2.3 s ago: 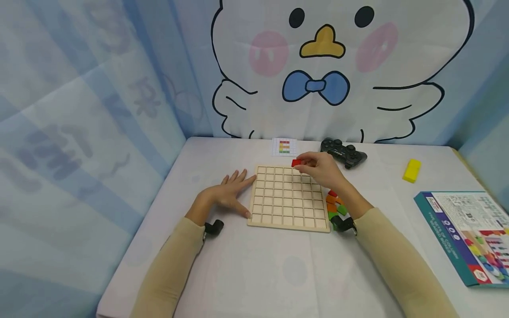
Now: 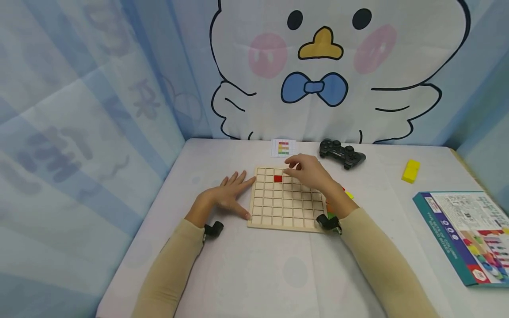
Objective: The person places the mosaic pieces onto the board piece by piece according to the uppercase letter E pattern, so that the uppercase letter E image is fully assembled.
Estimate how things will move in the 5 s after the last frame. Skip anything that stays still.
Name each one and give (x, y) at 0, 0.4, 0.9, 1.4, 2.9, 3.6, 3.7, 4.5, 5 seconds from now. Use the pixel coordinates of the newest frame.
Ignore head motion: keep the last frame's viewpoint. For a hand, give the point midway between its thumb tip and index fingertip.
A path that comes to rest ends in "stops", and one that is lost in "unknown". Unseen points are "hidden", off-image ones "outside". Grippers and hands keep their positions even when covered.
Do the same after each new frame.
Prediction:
red square tile: (339, 189) (339, 189) (339, 189) (339, 189) (339, 187) (336, 169) (334, 168) (308, 162) (289, 170)
right hand: (286, 168) (308, 164) (328, 165) (335, 174) (339, 187) (337, 167) (336, 167) (310, 162) (290, 170)

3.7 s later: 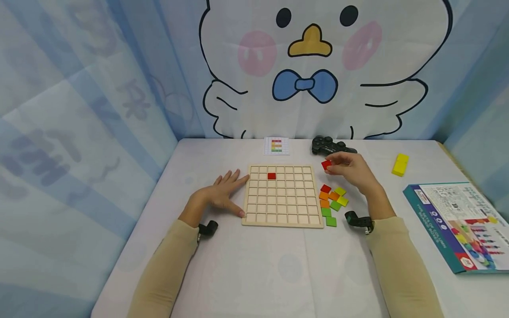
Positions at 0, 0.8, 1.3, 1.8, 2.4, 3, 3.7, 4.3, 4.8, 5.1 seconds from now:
red square tile: (326, 164) (300, 159) (281, 168) (283, 171) (283, 176) stops
right hand: (328, 163) (302, 159) (283, 167) (283, 172) (284, 176) (284, 173) (310, 165) (323, 169) (326, 183) (326, 185)

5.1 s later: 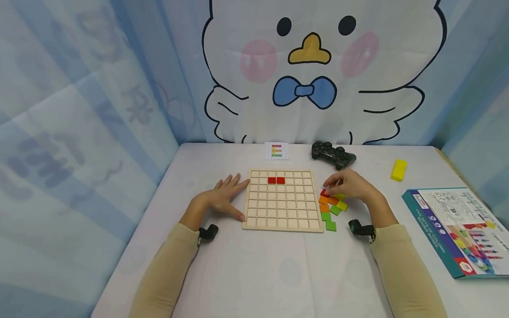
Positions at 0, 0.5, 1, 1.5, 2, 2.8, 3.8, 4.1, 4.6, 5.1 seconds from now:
red square tile: (325, 193) (324, 192) (326, 190) (326, 189) (325, 186) (307, 168) (289, 172) (290, 176) stops
right hand: (325, 189) (324, 190) (325, 189) (325, 188) (324, 187) (309, 169) (290, 173) (290, 176) stops

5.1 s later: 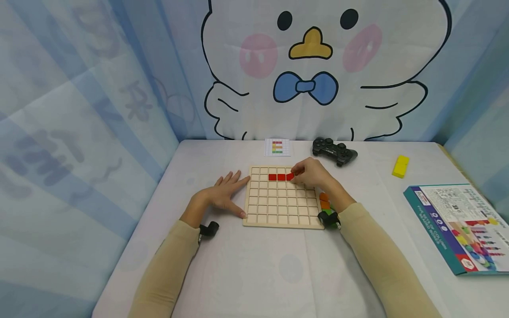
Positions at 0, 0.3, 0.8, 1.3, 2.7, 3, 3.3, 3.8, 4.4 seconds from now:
yellow square tile: hidden hidden hidden hidden (339, 192) (339, 191) (339, 190) (338, 187) (332, 182)
right hand: (292, 176) (292, 176) (293, 175) (303, 171) (339, 189) (339, 191) (340, 191) (337, 188) (332, 178)

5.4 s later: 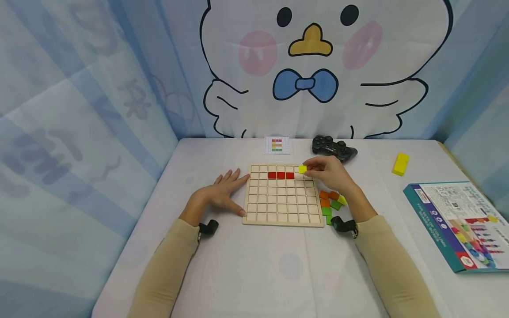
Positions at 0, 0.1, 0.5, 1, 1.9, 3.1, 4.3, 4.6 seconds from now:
yellow square tile: (302, 169) (299, 169) (284, 166) (274, 175) (271, 181) stops
right hand: (305, 169) (302, 169) (287, 167) (277, 175) (274, 181) (284, 177) (320, 185) (323, 192)

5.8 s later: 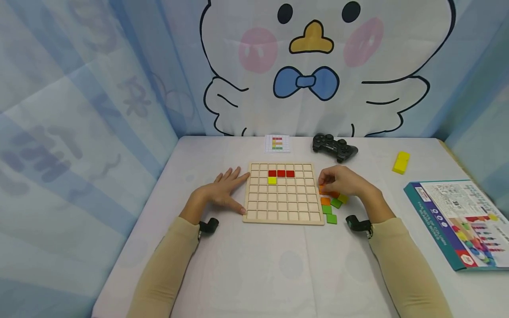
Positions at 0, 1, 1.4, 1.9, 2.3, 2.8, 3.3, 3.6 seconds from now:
orange square tile: (322, 189) (309, 175) (302, 175) (288, 174) (280, 175) (273, 184) stops
right hand: (321, 187) (311, 174) (305, 174) (290, 175) (282, 175) (275, 184) stops

